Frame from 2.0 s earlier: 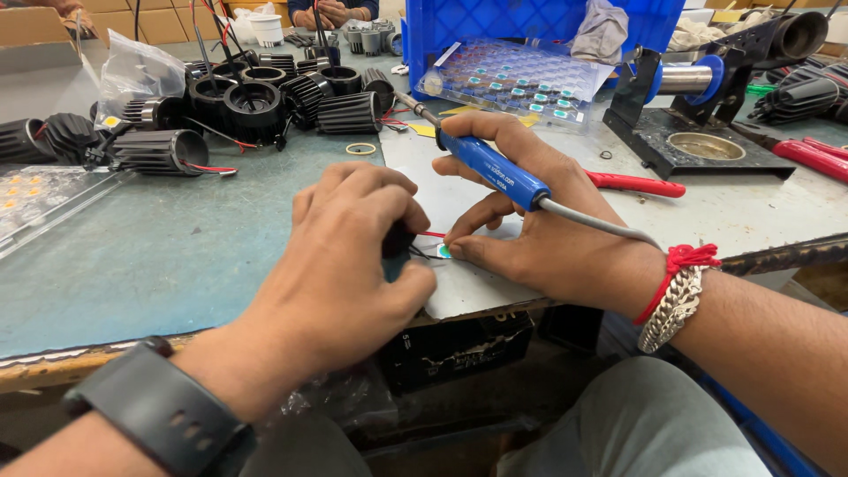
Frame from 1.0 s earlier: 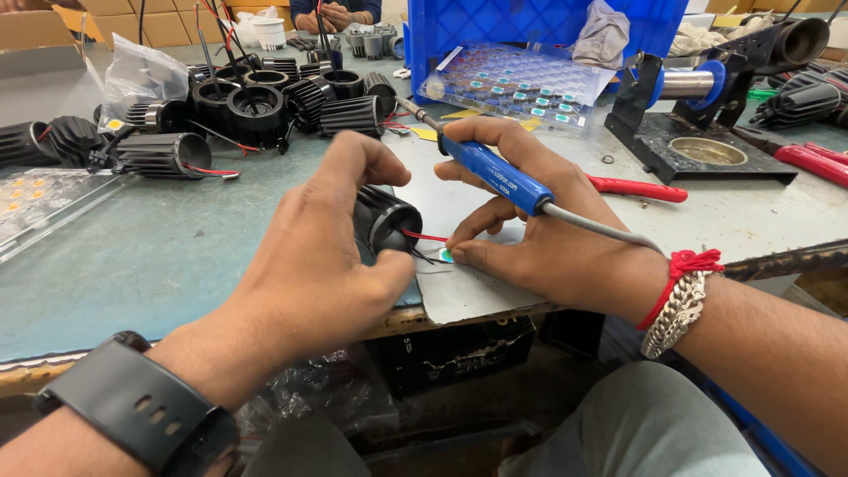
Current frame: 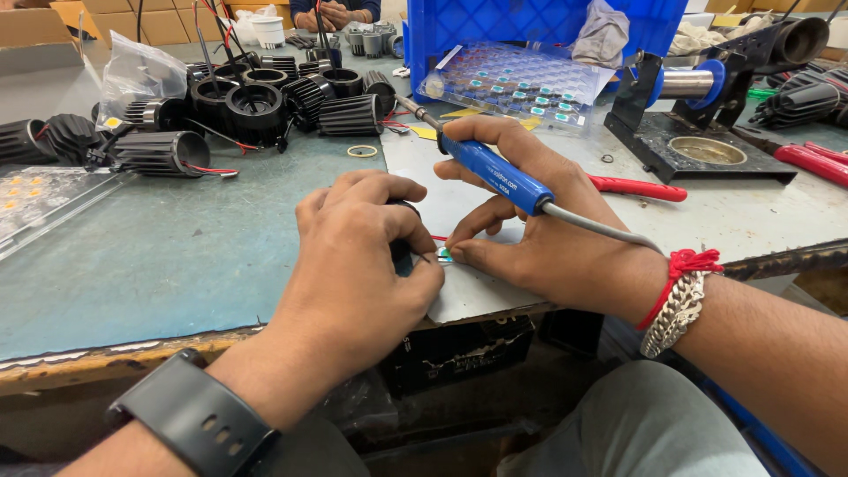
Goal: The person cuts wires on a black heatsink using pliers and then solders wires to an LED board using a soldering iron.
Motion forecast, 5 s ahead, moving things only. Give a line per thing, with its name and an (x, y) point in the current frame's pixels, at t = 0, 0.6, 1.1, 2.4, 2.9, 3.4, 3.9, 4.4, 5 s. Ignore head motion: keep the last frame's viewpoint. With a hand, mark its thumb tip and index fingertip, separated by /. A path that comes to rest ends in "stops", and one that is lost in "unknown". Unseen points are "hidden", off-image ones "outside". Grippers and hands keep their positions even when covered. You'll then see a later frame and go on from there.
black finned heatsink with wires: (399, 225) hidden hidden (356, 199) (377, 202) (378, 201) (379, 200) (383, 199) (387, 200)
left hand: (428, 266)/(422, 262) (448, 262)/(424, 266) (444, 266)/(419, 271) (429, 264)/(427, 264) (429, 266)/(423, 260) (430, 264)/(420, 256) (433, 265)/(421, 257) stops

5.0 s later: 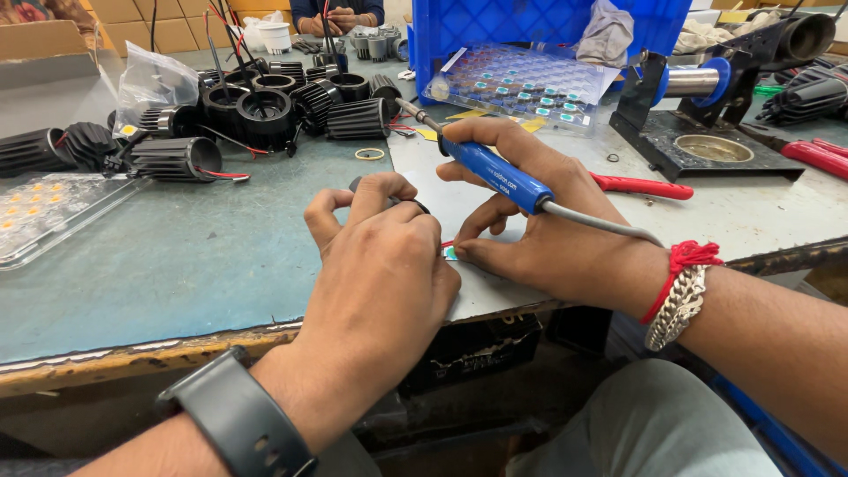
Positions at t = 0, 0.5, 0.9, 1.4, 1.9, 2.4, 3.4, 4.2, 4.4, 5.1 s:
blue soldering iron: (481, 163) (479, 165) (481, 167) (477, 165) (478, 163) (479, 161) (605, 13) (547, 61) (544, 66) (618, 30)
black finned heatsink with wires: (390, 200) (364, 201) (374, 207) (386, 204) (389, 200) stops
right hand: (456, 249)/(446, 139) (453, 250)/(449, 138) (454, 251)/(451, 139) (456, 248)/(448, 138) (457, 246)/(445, 135) (457, 246)/(445, 135) (660, 6)/outside (539, 61)/(545, 51) (536, 70)/(540, 60) (655, 39)/(653, 25)

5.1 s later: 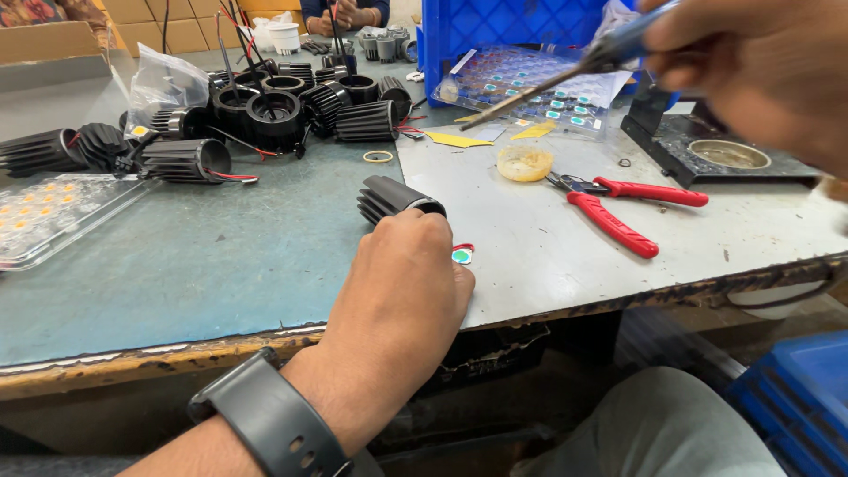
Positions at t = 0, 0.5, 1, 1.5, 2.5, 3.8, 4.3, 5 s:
blue soldering iron: (629, 40) (665, 132) (658, 138) (657, 139) (660, 141) (495, 152) (485, 172) (479, 174)
black finned heatsink with wires: (399, 203) (399, 202) (398, 202) (399, 202) (399, 203) (399, 203) (393, 205) (383, 212)
left hand: (450, 268)/(433, 267) (452, 265)/(433, 265) (454, 266)/(434, 266) (452, 268)/(433, 268) (451, 267)/(434, 268) (451, 269)/(436, 261) (449, 268)/(432, 261) (419, 271)/(422, 254)
right hand: (666, 50)/(665, 36) (691, 138)/(667, 108) (674, 156)/(643, 123) (676, 160)/(638, 125) (676, 171)/(631, 132) (476, 234)/(465, 129) (468, 247)/(448, 148) (457, 247)/(442, 148)

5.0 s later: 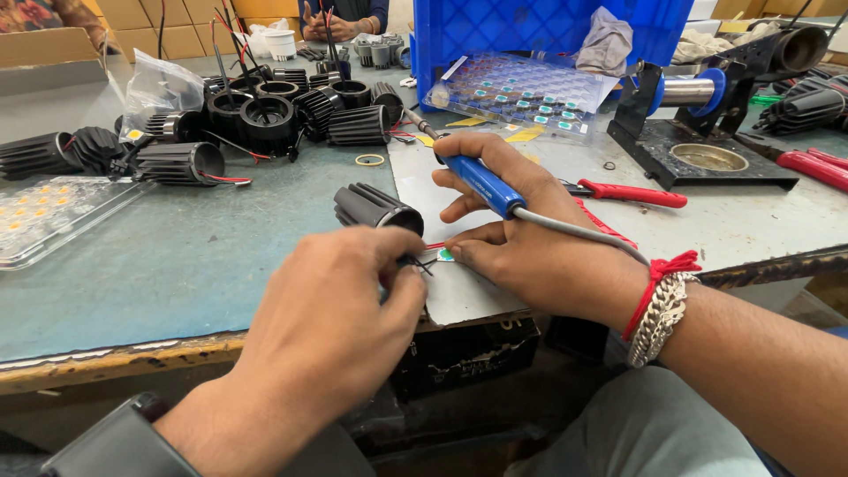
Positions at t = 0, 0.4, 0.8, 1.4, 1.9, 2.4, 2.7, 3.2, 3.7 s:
blue soldering iron: (472, 174) (470, 172) (470, 172) (467, 174) (465, 175) (467, 174) (471, 173) (471, 170) (502, 140)
left hand: (414, 270)/(417, 253) (424, 254)/(419, 252) (429, 256)/(418, 255) (435, 259)/(414, 259) (435, 250)/(413, 260) (435, 251)/(413, 261) (445, 255)/(419, 251) stops
right hand: (451, 246)/(435, 149) (452, 246)/(436, 150) (452, 244)/(436, 149) (453, 244)/(432, 149) (453, 243)/(434, 151) (454, 243)/(436, 151) (457, 241)/(439, 149) (455, 240)/(439, 145) (471, 199)/(469, 112)

